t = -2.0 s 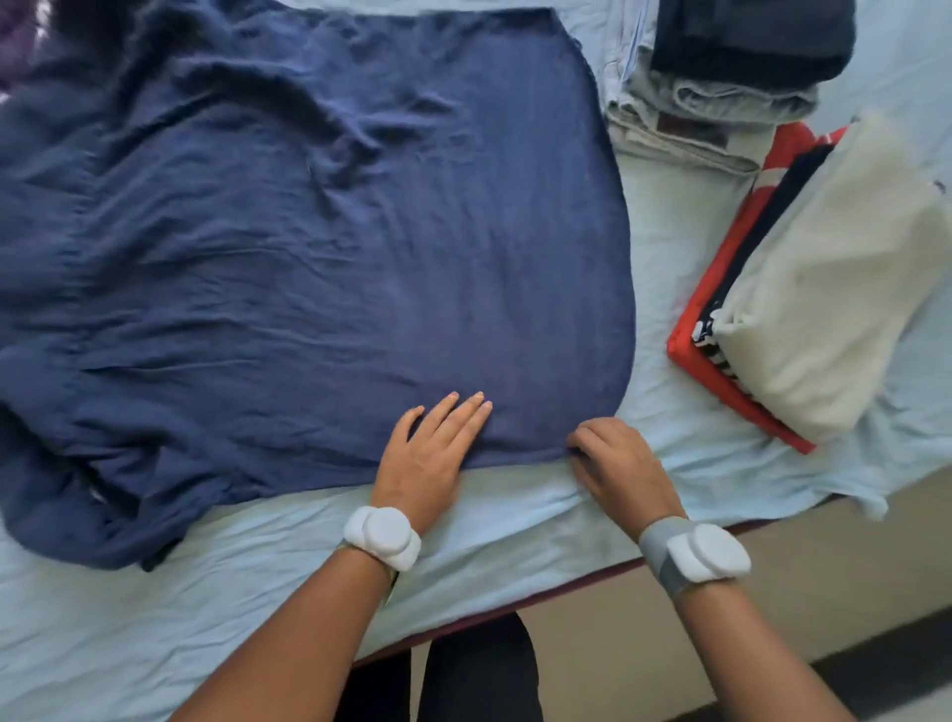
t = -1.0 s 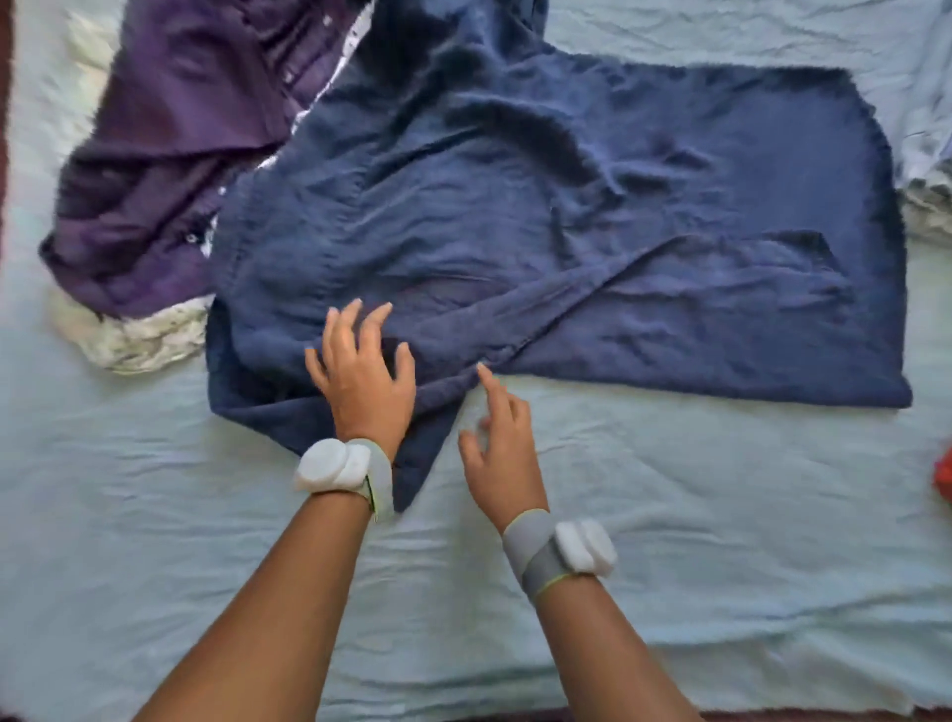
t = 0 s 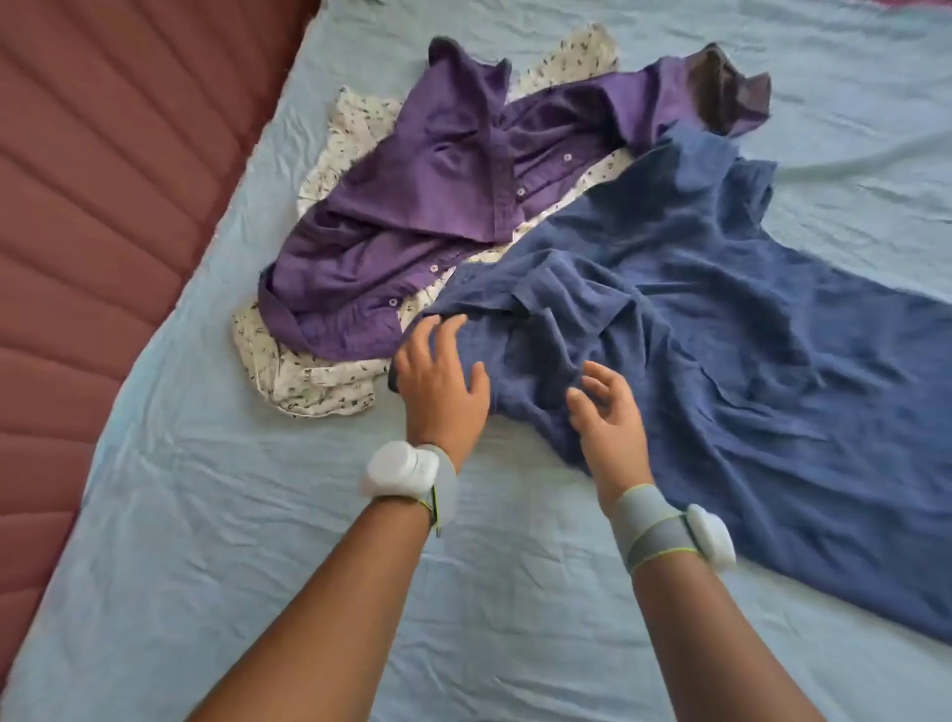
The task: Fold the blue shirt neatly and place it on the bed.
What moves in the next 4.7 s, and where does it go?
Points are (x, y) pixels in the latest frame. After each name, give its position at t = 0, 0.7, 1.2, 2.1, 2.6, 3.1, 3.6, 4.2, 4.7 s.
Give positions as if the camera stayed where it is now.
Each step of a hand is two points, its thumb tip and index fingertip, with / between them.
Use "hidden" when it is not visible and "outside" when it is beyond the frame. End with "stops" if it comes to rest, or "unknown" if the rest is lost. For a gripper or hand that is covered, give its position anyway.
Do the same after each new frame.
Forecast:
blue shirt: (699, 365) (685, 358) (699, 363) (722, 363) (727, 389) (741, 393) (763, 393) (786, 393) (760, 386)
left hand: (475, 364)/(455, 327) (485, 249)/(492, 226) (457, 320)/(458, 331) (598, 309)/(534, 283) (658, 388)/(658, 341) (677, 426)/(667, 366) (723, 420)/(727, 349) (759, 393)/(787, 345) (751, 461)/(775, 418)
right hand: (563, 392)/(576, 364) (511, 405)/(557, 349) (518, 427)/(514, 417) (724, 336)/(742, 319) (698, 410)/(754, 398) (838, 429)/(845, 411) (897, 397)/(893, 381) outside outside

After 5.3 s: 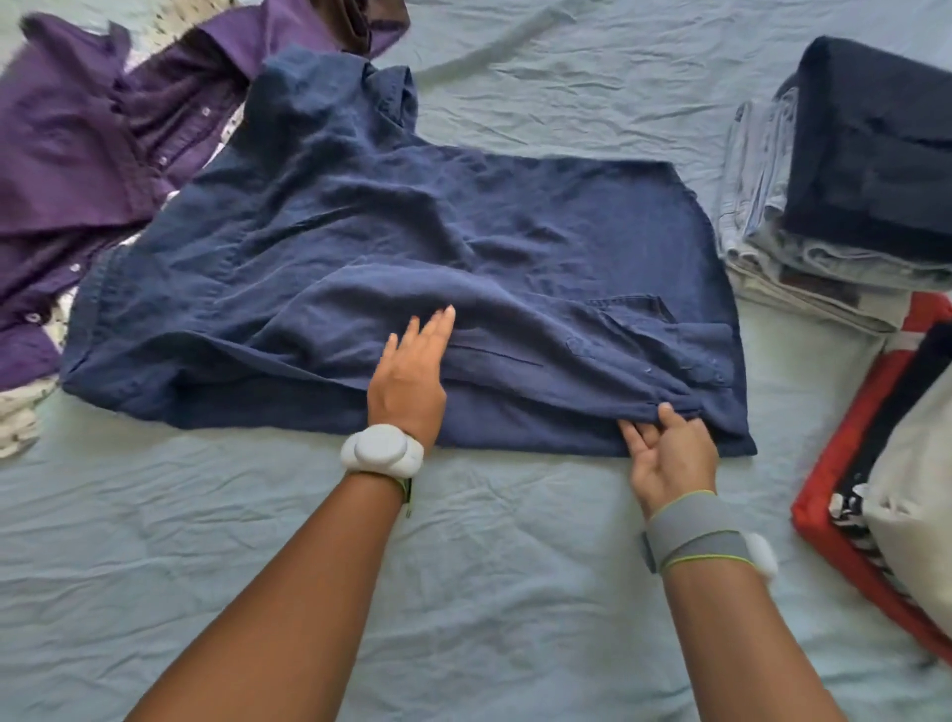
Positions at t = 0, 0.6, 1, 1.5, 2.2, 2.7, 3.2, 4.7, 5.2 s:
blue shirt: (409, 283) (394, 291) (393, 298) (334, 293) (398, 291) (426, 287) (474, 291) (400, 325) (419, 330)
left hand: (414, 371)/(441, 304) (331, 385)/(338, 328) (224, 383)/(244, 333) (149, 360)/(163, 303) (421, 370)/(419, 327) (505, 266)/(489, 229) (526, 180)/(511, 132) (614, 324)/(578, 260) (610, 332)/(576, 265)
right hand: (654, 406)/(667, 388) (405, 374)/(410, 370) (330, 394)/(324, 377) (252, 374)/(258, 364) (435, 383)/(455, 336) (560, 287)/(567, 251) (588, 192)/(606, 152) (674, 260)/(698, 282) (623, 305)/(632, 269)

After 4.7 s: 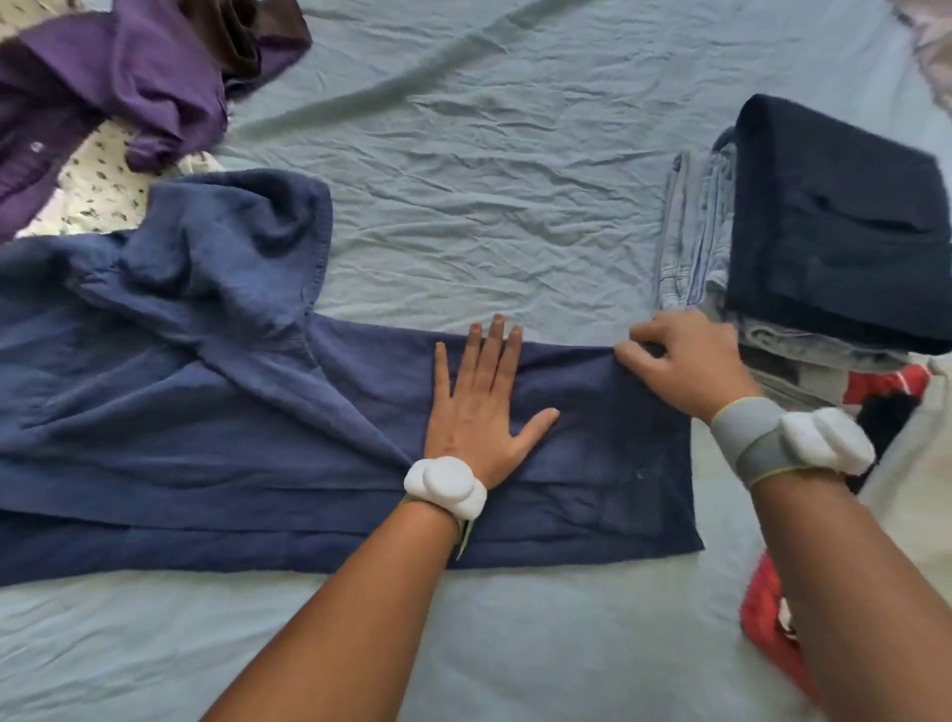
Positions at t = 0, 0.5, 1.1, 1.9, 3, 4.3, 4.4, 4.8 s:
blue shirt: (297, 424) (321, 431) (299, 435) (207, 433) (296, 435) (295, 456) (300, 449) (245, 468)
left hand: (551, 409)/(509, 333) (547, 413)/(508, 335) (209, 295)/(206, 248) outside (294, 361)/(236, 321) (283, 417)/(295, 340) (300, 415)/(311, 351) (311, 408)/(321, 325)
right hand: (612, 340)/(639, 363) (559, 392)/(569, 339) (270, 381)/(279, 341) (226, 355)/(218, 309) (225, 240)/(250, 248) (400, 405)/(436, 352) (418, 414)/(478, 347) (613, 374)/(573, 323)

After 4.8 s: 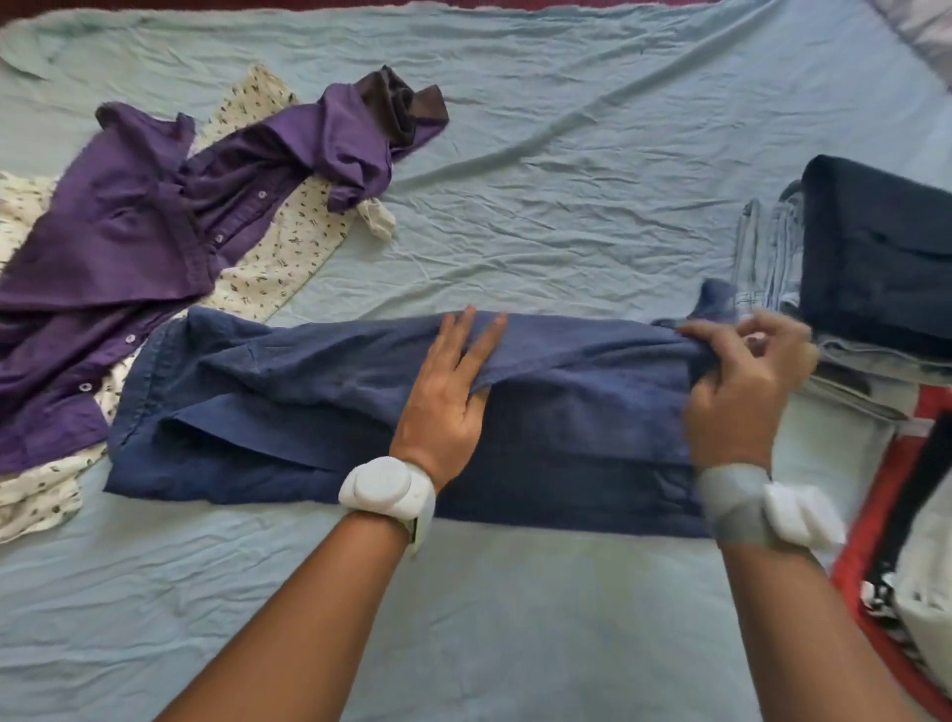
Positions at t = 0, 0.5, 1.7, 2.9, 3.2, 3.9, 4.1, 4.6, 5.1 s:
blue shirt: (431, 417) (452, 428) (461, 426) (450, 429) (442, 424) (432, 416) (380, 418) (358, 425) (539, 473)
left hand: (480, 377)/(495, 315) (557, 455)/(538, 425) (326, 359)/(310, 341) (500, 432)/(477, 384) (637, 461)/(607, 396) (510, 341)/(552, 350) (395, 351)/(467, 373) (470, 414)/(443, 361) (612, 455)/(660, 481)
right hand: (719, 360)/(686, 320) (664, 446)/(656, 428) (369, 423)/(388, 374) (512, 427)/(540, 385) (680, 443)/(712, 406) (575, 389)/(586, 340) (467, 398)/(484, 353) (517, 403)/(533, 398) (669, 459)/(696, 436)

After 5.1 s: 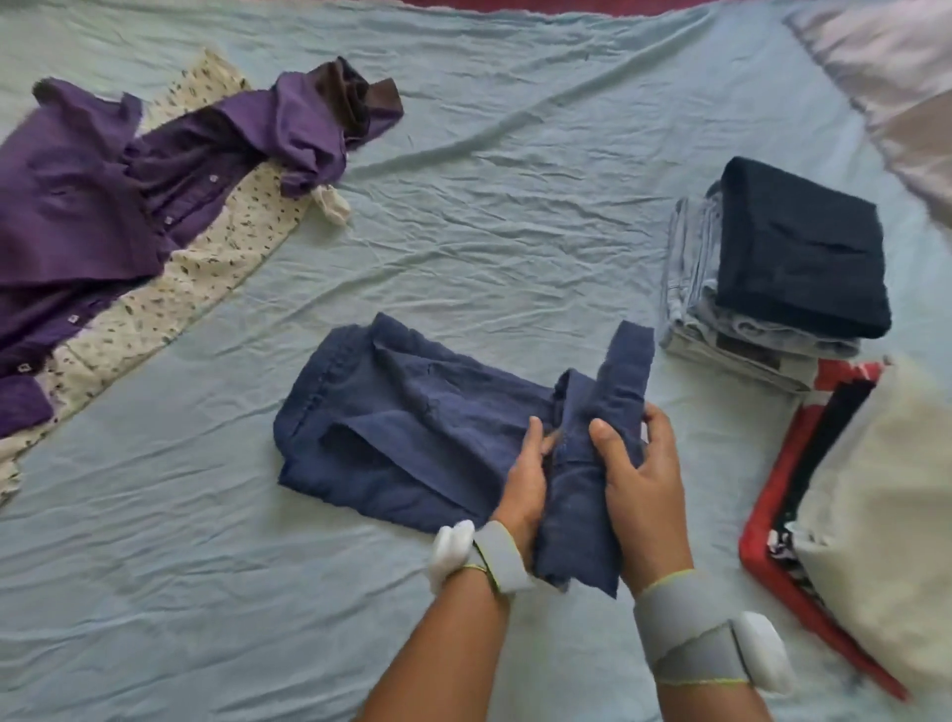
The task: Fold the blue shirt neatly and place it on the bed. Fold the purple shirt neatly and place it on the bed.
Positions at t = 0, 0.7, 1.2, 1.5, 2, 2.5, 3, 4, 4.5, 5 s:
blue shirt: (476, 439) (416, 428) (417, 437) (396, 405) (416, 404) (411, 445) (414, 421) (580, 256) (588, 252) (588, 252)
purple shirt: (112, 208) (112, 208) (112, 208) (112, 208) (112, 208) (112, 208) (112, 208) (112, 208) (112, 208) (160, 233)
left hand: (544, 423)/(588, 447) (314, 374)/(304, 345) (394, 398)/(368, 356) (351, 347)/(403, 375) (303, 376)/(348, 398) (362, 449)/(309, 426) (333, 409)/(324, 398) (534, 299)/(507, 292) (301, 300)/(308, 292) outside
right hand: (585, 418)/(610, 398) (445, 430)/(464, 382) (475, 388)/(535, 374) (400, 387)/(426, 351) (390, 554)/(340, 504) (432, 465)/(473, 422) (464, 414)/(469, 401) (612, 321)/(623, 290) (343, 324)/(324, 309) outside

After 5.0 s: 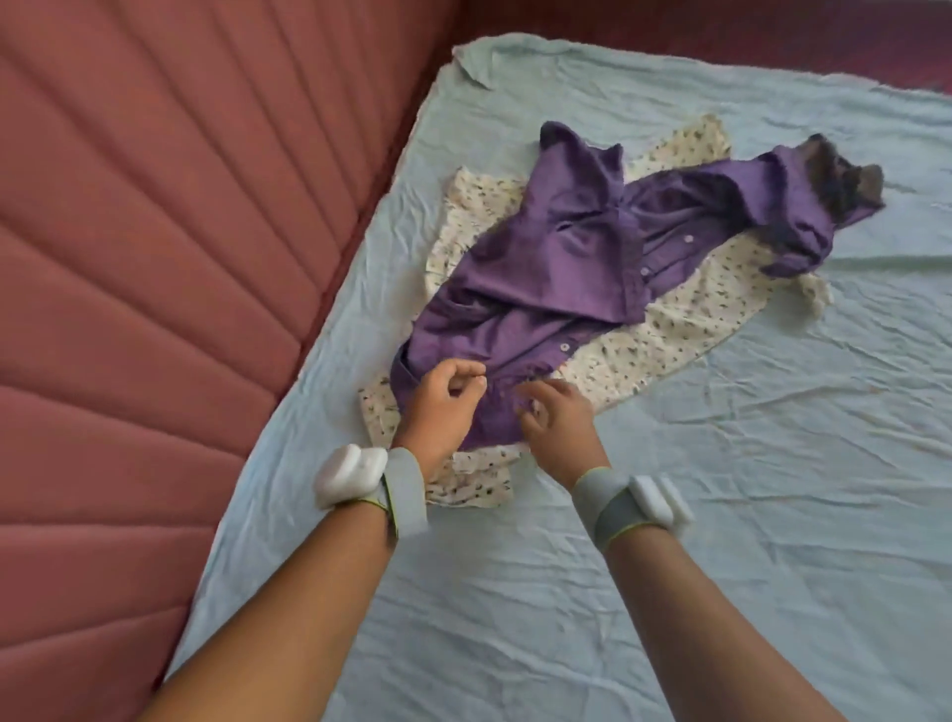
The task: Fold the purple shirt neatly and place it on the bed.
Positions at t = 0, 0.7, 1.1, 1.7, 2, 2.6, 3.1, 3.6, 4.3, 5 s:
purple shirt: (573, 268) (574, 324) (557, 433) (778, 586) (881, 577) (869, 646) (797, 597) (926, 687) outside outside
left hand: (480, 379)/(488, 371) (549, 370)/(563, 389) unknown
right hand: (520, 416)/(507, 393) (595, 524)/(537, 549) outside unknown

